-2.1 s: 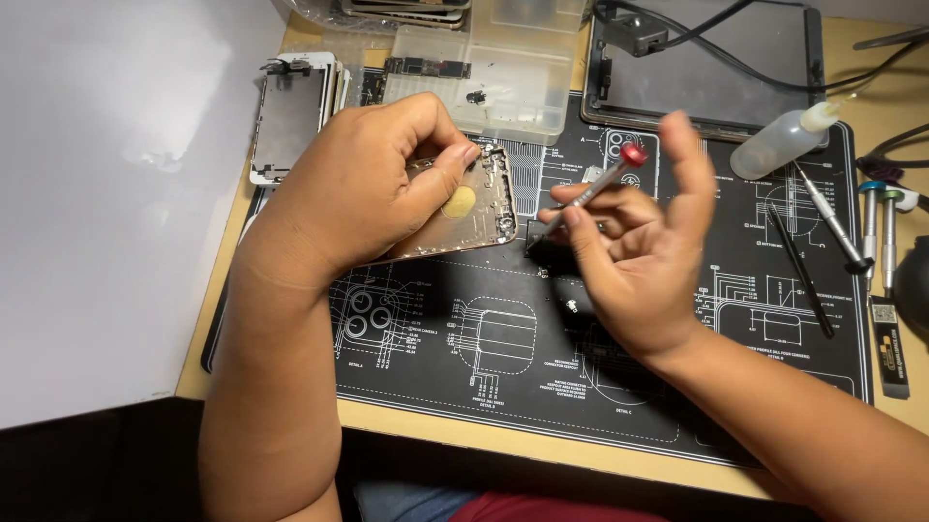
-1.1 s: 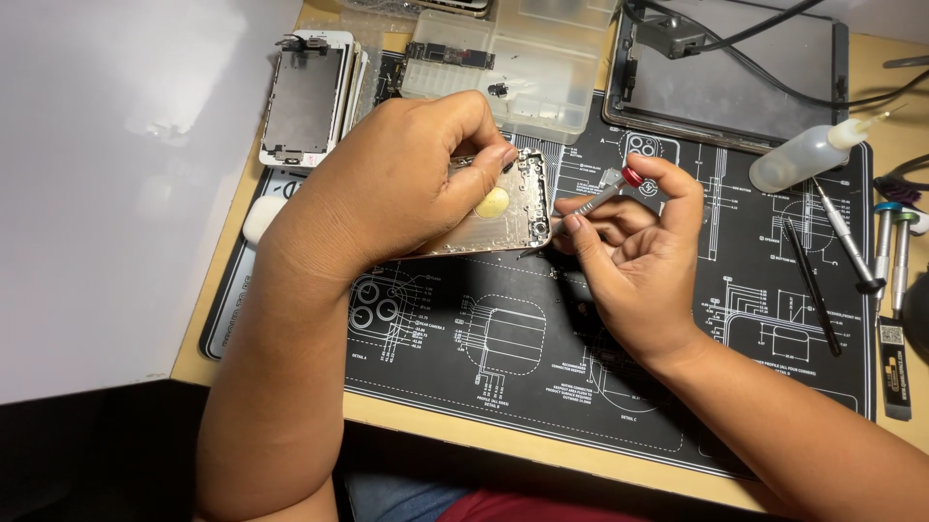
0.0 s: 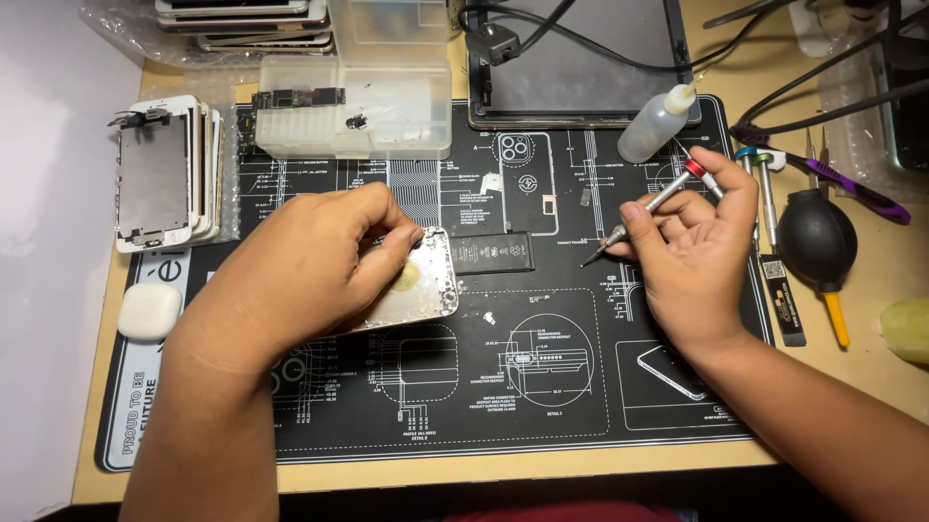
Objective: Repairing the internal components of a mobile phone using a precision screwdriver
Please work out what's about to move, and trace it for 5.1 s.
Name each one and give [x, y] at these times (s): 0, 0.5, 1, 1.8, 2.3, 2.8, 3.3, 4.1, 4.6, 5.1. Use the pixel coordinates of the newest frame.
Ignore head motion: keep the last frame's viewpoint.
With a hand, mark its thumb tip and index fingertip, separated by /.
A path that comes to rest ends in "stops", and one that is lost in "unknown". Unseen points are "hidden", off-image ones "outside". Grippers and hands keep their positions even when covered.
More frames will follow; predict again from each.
open metal phone housing: [398, 294] [393, 294] [395, 297] [402, 297] [427, 297] [481, 288] [506, 293] [516, 294] stops
red-capped precision screwdriver: [649, 207] [648, 209] [649, 208] [661, 221] [648, 236] [609, 288] [577, 293] [571, 288] [570, 288] [561, 283]
left hand: [411, 237]/[390, 251] [402, 238]/[390, 246] [406, 239]/[390, 252] [414, 241]/[391, 260] [438, 231]/[424, 246] [474, 235]/[451, 244] [489, 240]/[472, 261] stops
right hand: [629, 214]/[694, 160] [630, 213]/[693, 160] [630, 213]/[693, 159] [647, 217]/[661, 211] [656, 247]/[666, 240] [608, 301]/[603, 257] [592, 321]/[592, 279] [590, 320]/[590, 279] [588, 319]/[586, 280] [585, 320]/[577, 281]

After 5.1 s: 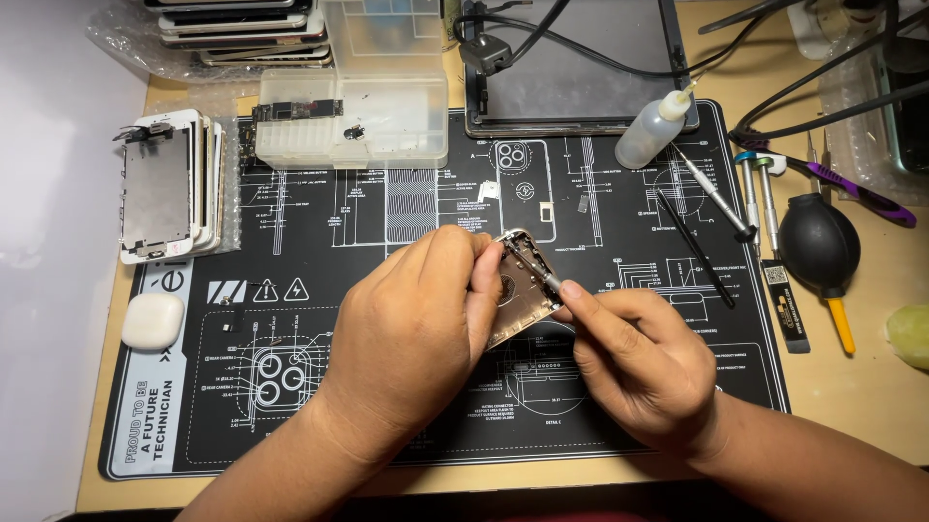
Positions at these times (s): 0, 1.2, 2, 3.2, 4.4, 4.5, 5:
open metal phone housing: [512, 304] [446, 323] [400, 367] [378, 329] [387, 318] stops
red-capped precision screwdriver: [559, 290] [515, 342] [530, 343] [582, 314] [633, 251] stops
left hand: [490, 251]/[473, 271] [445, 254]/[435, 274] [394, 320]/[394, 316] [391, 265]/[388, 279] stops
right hand: [583, 327]/[574, 288] [546, 370]/[518, 339] [562, 362]/[543, 335] [599, 319]/[582, 310] [634, 257]/[619, 243] stops

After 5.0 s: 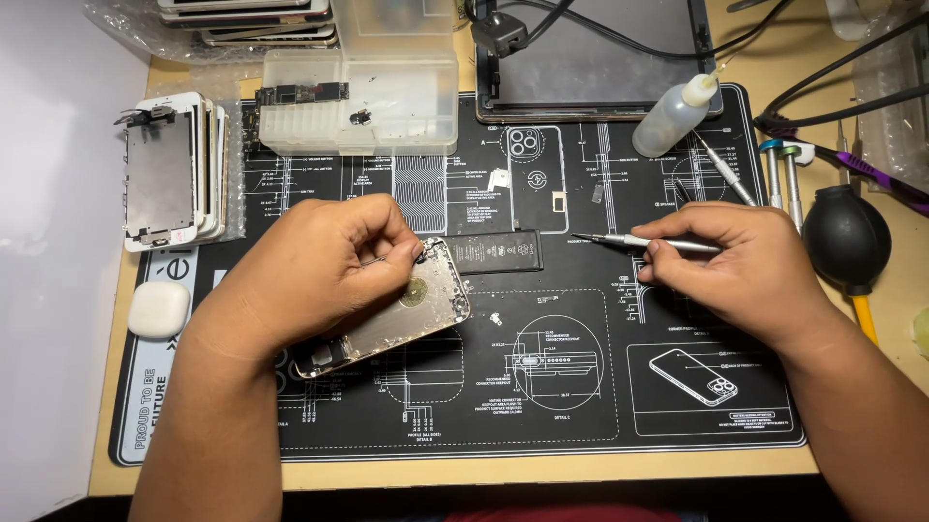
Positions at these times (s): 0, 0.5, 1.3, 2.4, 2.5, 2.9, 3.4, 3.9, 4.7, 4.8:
open metal phone housing: [392, 315] [393, 315] [398, 313] [396, 319] [396, 319] [394, 318] [397, 317] [436, 308] [501, 317] [500, 318]
red-capped precision screwdriver: [653, 242] [653, 244] [647, 242] [645, 241] [645, 242] [643, 240] [642, 240] [653, 253] [584, 279] [579, 279]
left hand: [400, 259]/[395, 269] [401, 260]/[394, 269] [411, 262]/[402, 271] [413, 260]/[398, 274] [413, 258]/[398, 273] [404, 263]/[401, 275] [409, 261]/[401, 272] [447, 241]/[462, 236] [495, 255]/[507, 242] [496, 254]/[507, 244]
right hand: [651, 249]/[634, 235] [651, 252]/[636, 237] [647, 256]/[631, 238] [649, 253]/[636, 235] [649, 253]/[635, 234] [647, 259]/[634, 239] [647, 260]/[633, 238] [653, 267]/[644, 225] [608, 302]/[604, 269] [604, 308]/[598, 274]

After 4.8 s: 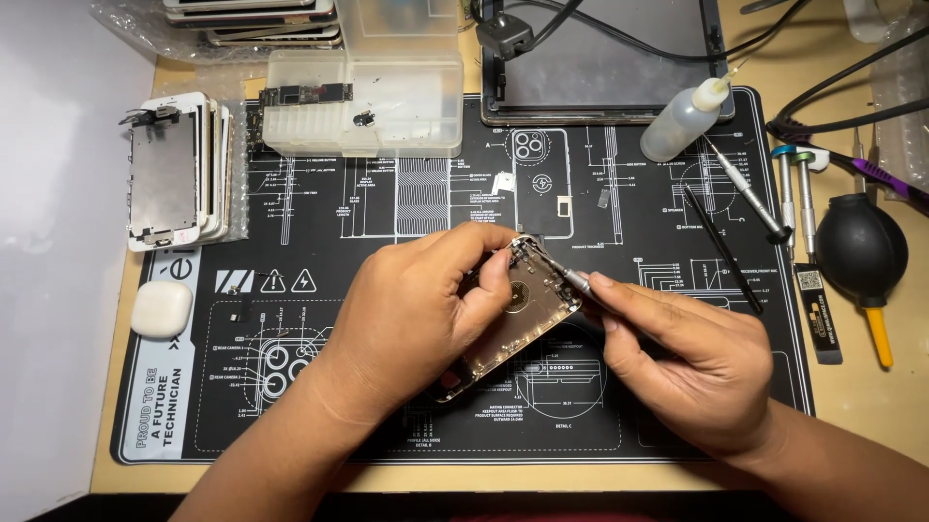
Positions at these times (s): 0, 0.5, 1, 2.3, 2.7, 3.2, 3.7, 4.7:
open metal phone housing: [502, 325] [504, 329] [504, 329] [503, 331] [493, 322] [456, 299] stops
red-capped precision screwdriver: [584, 286] [577, 293] [575, 293] [573, 291] [580, 289] [679, 239] [656, 239] [641, 255]
left hand: [499, 259]/[510, 249] [498, 260]/[514, 247] [498, 262]/[514, 249] [498, 262]/[510, 249] [487, 256]/[503, 241] [442, 230]/[469, 197] [428, 229]/[460, 196] [433, 231]/[465, 198]
right hand: [609, 316]/[604, 281] [609, 321]/[596, 293] [605, 321]/[591, 293] [600, 323]/[587, 292] [609, 320]/[601, 292] [659, 237]/[662, 215] [662, 248]/[645, 216] [632, 260]/[621, 227]

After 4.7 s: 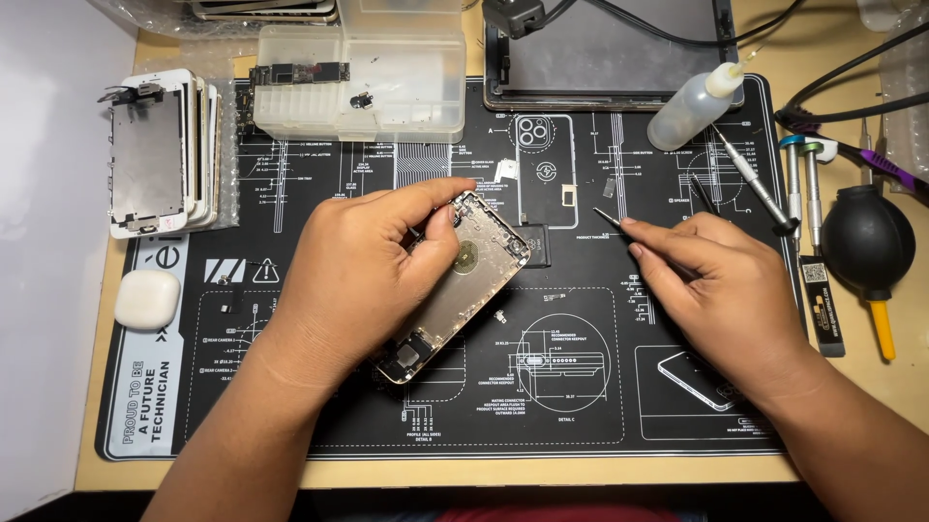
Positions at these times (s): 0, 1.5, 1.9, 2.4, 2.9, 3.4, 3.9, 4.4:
open metal phone housing: [451, 291] [499, 325] [518, 329] stops
red-capped precision screwdriver: [646, 246] [630, 292] [586, 299] [583, 299] [580, 296] stops
left hand: [435, 220]/[469, 185] [496, 258]/[528, 230] [514, 265]/[541, 236] [520, 272]/[544, 241] stops
right hand: [637, 252]/[627, 217] [618, 306]/[617, 271] [600, 320]/[594, 290] [601, 320]/[587, 292] stops

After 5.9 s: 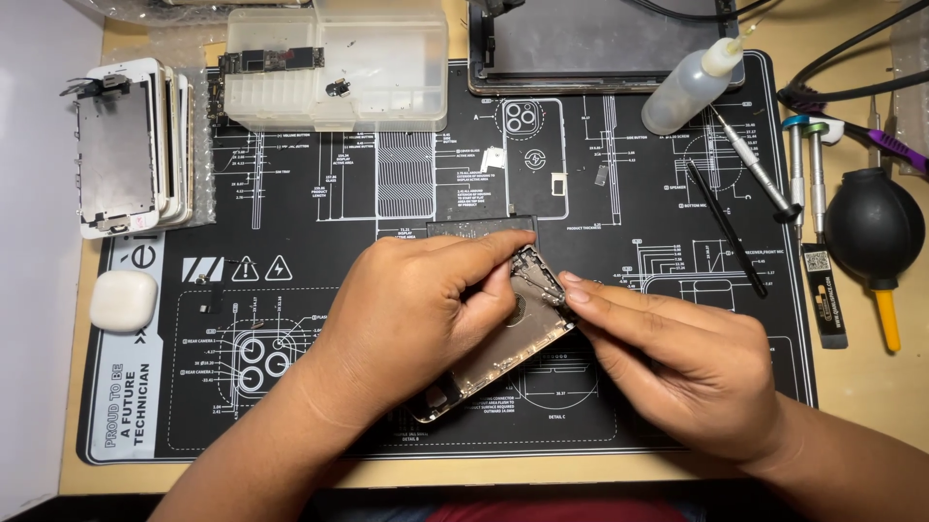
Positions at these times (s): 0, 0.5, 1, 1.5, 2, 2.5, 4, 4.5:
open metal phone housing: [493, 344] [493, 343] [497, 339] [502, 335] [501, 334] [496, 333] [506, 374] [476, 345]
red-capped precision screwdriver: [562, 302] [561, 305] [574, 294] [563, 291] [561, 291] [564, 287] [684, 278] [661, 253]
left hand: [502, 268]/[529, 237] [502, 268]/[529, 237] [502, 269]/[526, 236] [505, 269]/[528, 238] [501, 270]/[526, 236] [494, 266]/[521, 231] [499, 310]/[546, 287] [465, 284]/[515, 257]
right hand: [585, 328]/[575, 294] [590, 331]/[571, 302] [593, 318]/[581, 287] [593, 320]/[574, 292] [590, 318]/[571, 293] [593, 315]/[572, 289] [663, 287]/[654, 266] [648, 259]/[635, 237]

